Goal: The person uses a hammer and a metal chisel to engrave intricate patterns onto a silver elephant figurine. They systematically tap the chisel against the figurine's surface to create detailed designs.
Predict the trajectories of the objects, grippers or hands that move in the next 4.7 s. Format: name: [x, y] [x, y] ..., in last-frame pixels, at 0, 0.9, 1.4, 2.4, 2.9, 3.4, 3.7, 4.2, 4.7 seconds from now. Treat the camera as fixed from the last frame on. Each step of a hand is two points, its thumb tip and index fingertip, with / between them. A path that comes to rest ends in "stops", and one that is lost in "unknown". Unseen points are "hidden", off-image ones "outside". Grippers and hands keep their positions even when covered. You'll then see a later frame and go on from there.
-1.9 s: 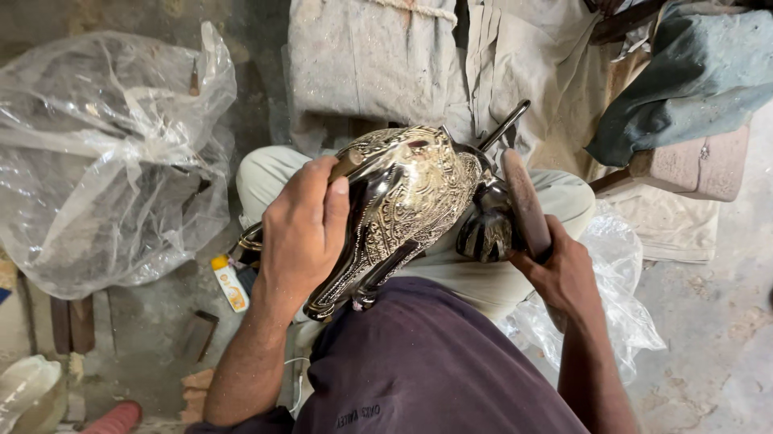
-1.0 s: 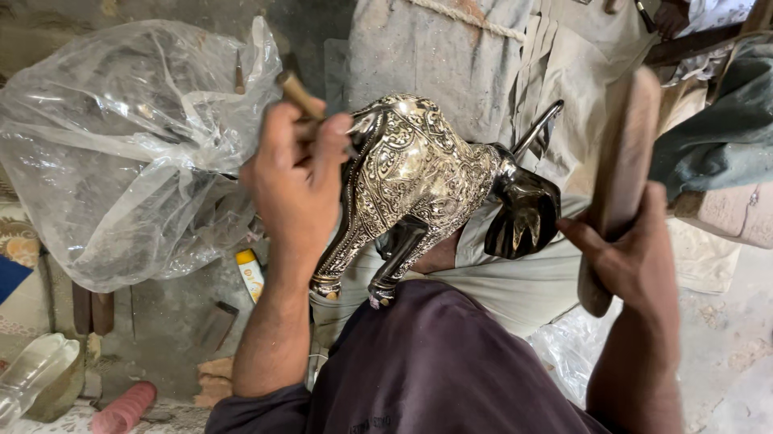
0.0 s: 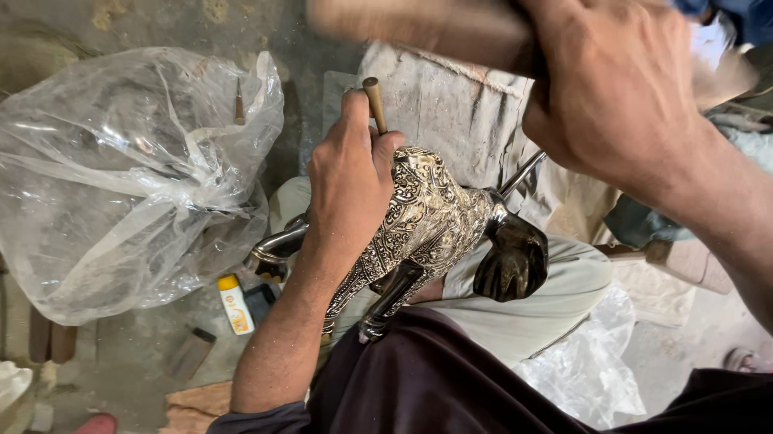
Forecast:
engraved metal elephant figurine: [423, 223] [420, 211] [422, 215] [414, 210] [414, 210] [414, 216] stops
wooden bar hammer: [525, 36] [516, 13] [529, 29] [512, 20] [516, 23] [512, 13] [523, 43] [534, 48] [535, 64]
left hand: [402, 133]/[373, 104] [396, 131]/[368, 105] [398, 136]/[370, 112] [395, 130]/[371, 107] [395, 134]/[372, 109] [397, 142]/[373, 114] [398, 142]/[373, 115] [396, 143]/[371, 114] [394, 148]/[371, 118]
right hand: [557, 62]/[533, 8] [551, 38]/outside [540, 19]/outside [543, 34]/[550, 32] [560, 50]/[550, 22] [556, 50]/[522, 12] [557, 40]/[536, 15] [569, 43]/[532, 19] [560, 79]/[528, 49]

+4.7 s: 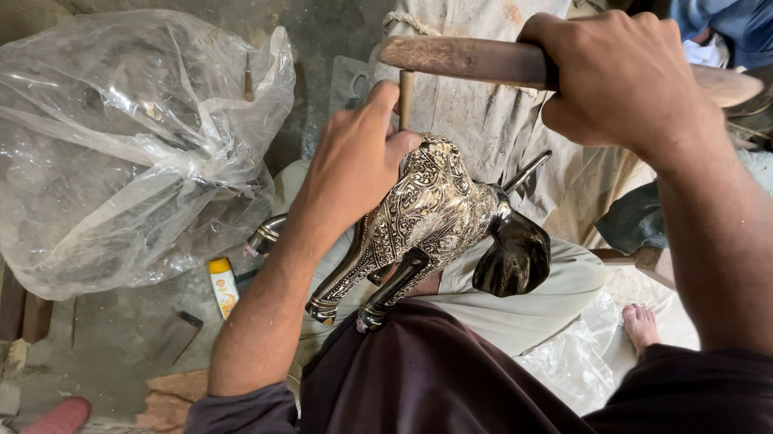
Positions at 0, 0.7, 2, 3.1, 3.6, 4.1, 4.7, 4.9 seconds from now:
wooden bar hammer: [558, 69] [493, 148] [499, 147] [497, 149] [497, 147] [497, 151] stops
left hand: [417, 135]/[397, 102] [279, 262]/[280, 252] [299, 271]/[299, 256] [295, 282]/[299, 269] [279, 281]/[291, 273] [281, 286]/[281, 273] [292, 276]/[302, 269] [300, 277]/[310, 269]
right hand: [581, 85]/[553, 53] [489, 190]/[494, 148] stops

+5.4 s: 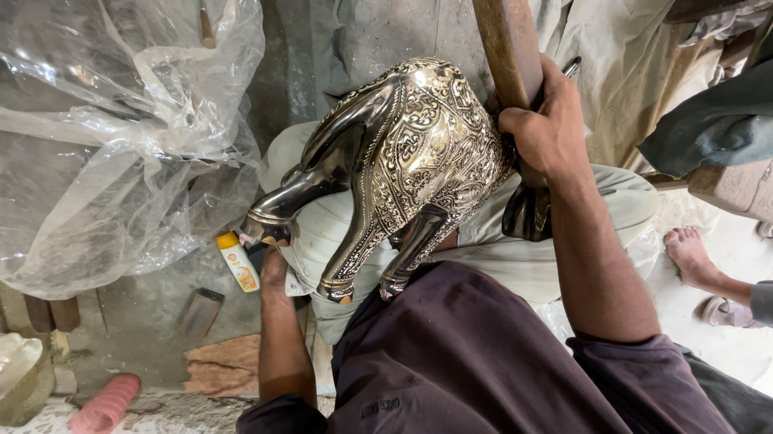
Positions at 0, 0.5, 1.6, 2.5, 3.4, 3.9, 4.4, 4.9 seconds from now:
left hand: [294, 225]/[301, 214] [298, 236]/[292, 212] [283, 233]/[279, 222] [283, 214]/[289, 200] [287, 220]/[291, 206] [290, 222]/[288, 210] [293, 220]/[292, 211] [292, 235]/[297, 230]

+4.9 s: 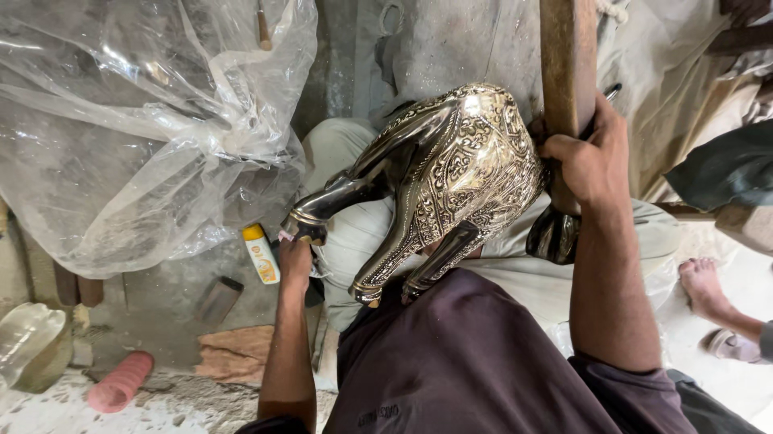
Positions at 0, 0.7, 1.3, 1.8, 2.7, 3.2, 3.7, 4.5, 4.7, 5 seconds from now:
engraved metal elephant figurine: [469, 169] [462, 167] [463, 159] [467, 159] [455, 154] [431, 169] [448, 159] stops
wooden bar hammer: [568, 96] [557, 90] [555, 85] [560, 86] [581, 83] [673, 79] outside outside outside outside
thin metal chisel: hidden hidden hidden hidden [240, 222] [387, 47] [426, 23] [420, 28] [413, 31] [411, 29]
left hand: [306, 233]/[312, 229] [299, 217]/[302, 208] [290, 199]/[300, 190] [301, 193]/[305, 189] [246, 231]/[234, 219] [422, 92]/[384, 54] [450, 81]/[418, 32] [442, 83]/[413, 47] [443, 82]/[409, 46] [440, 87]/[406, 44]
right hand: [553, 144]/[552, 103] [543, 140]/[542, 103] [542, 137]/[541, 97] [543, 135]/[542, 96] [549, 135]/[563, 96] [614, 132]/[660, 60] outside outside outside outside

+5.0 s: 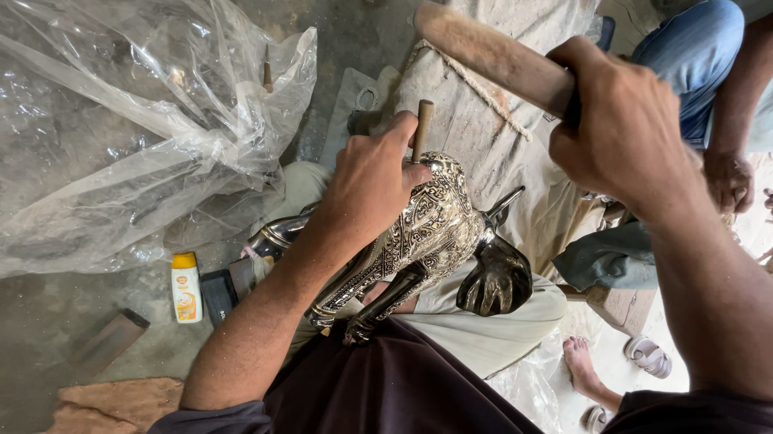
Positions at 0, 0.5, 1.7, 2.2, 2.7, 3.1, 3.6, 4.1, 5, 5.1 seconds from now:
wooden bar hammer: [562, 94] [564, 93] [538, 85] [564, 111] [554, 107] [570, 124] [528, 144] [500, 131] [489, 142] [489, 142]
thin metal chisel: [420, 133] [419, 136] [413, 151] [409, 156] [410, 156] [378, 171] [372, 177] [367, 183] [367, 191] [371, 194]
left hand: [435, 174]/[413, 141] [432, 173]/[412, 143] [433, 184]/[415, 160] [428, 188]/[406, 171] [431, 186]/[410, 164] [406, 194]/[382, 181] [398, 198]/[373, 193] [393, 201]/[372, 198] [392, 209]/[373, 212] [392, 212]/[372, 214]
right hand: [586, 116]/[566, 79] [581, 105]/[555, 80] [570, 113]/[556, 74] [572, 118]/[554, 86] [572, 113]/[558, 79] [583, 142]/[581, 89] [533, 127]/[523, 108] [507, 140]/[521, 119] [483, 116]/[485, 110] [483, 113]/[486, 109]

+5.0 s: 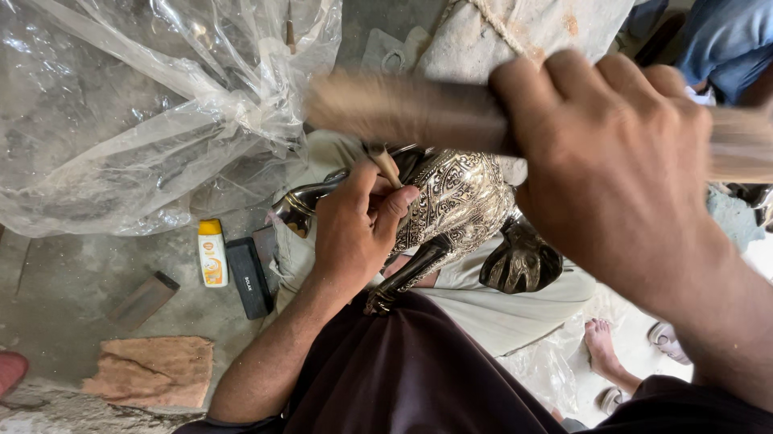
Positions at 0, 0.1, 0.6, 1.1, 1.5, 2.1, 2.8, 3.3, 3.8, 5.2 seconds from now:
engraved metal elephant figurine: [453, 203] [453, 202] [454, 201] [453, 204] [450, 210] [448, 217] [493, 219] [491, 221] [522, 273] [483, 294]
wooden bar hammer: [531, 123] [532, 123] [526, 120] [524, 129] [525, 137] [595, 200] [574, 321] [565, 288] [678, 329] [686, 314]
thin metal chisel: [389, 170] [393, 173] [389, 177] [387, 185] [387, 190] [390, 192] [342, 189] [385, 166] [379, 226] [329, 345]
left hand: [414, 191]/[394, 192] [414, 194]/[393, 195] [413, 196]/[390, 197] [412, 198]/[391, 196] [411, 199]/[390, 200] [408, 211]/[390, 204] [372, 202]/[350, 183] [399, 194]/[391, 180] [395, 245]/[379, 241] [346, 354]/[348, 316]
right hand: [527, 93]/[530, 86] [528, 89]/[532, 84] [518, 88]/[528, 87] [518, 101]/[522, 97] [532, 126]/[539, 111] [570, 177]/[578, 157] [550, 314]/[550, 315] [530, 285]/[541, 275] [619, 334]/[662, 305] [610, 315]/[644, 290]

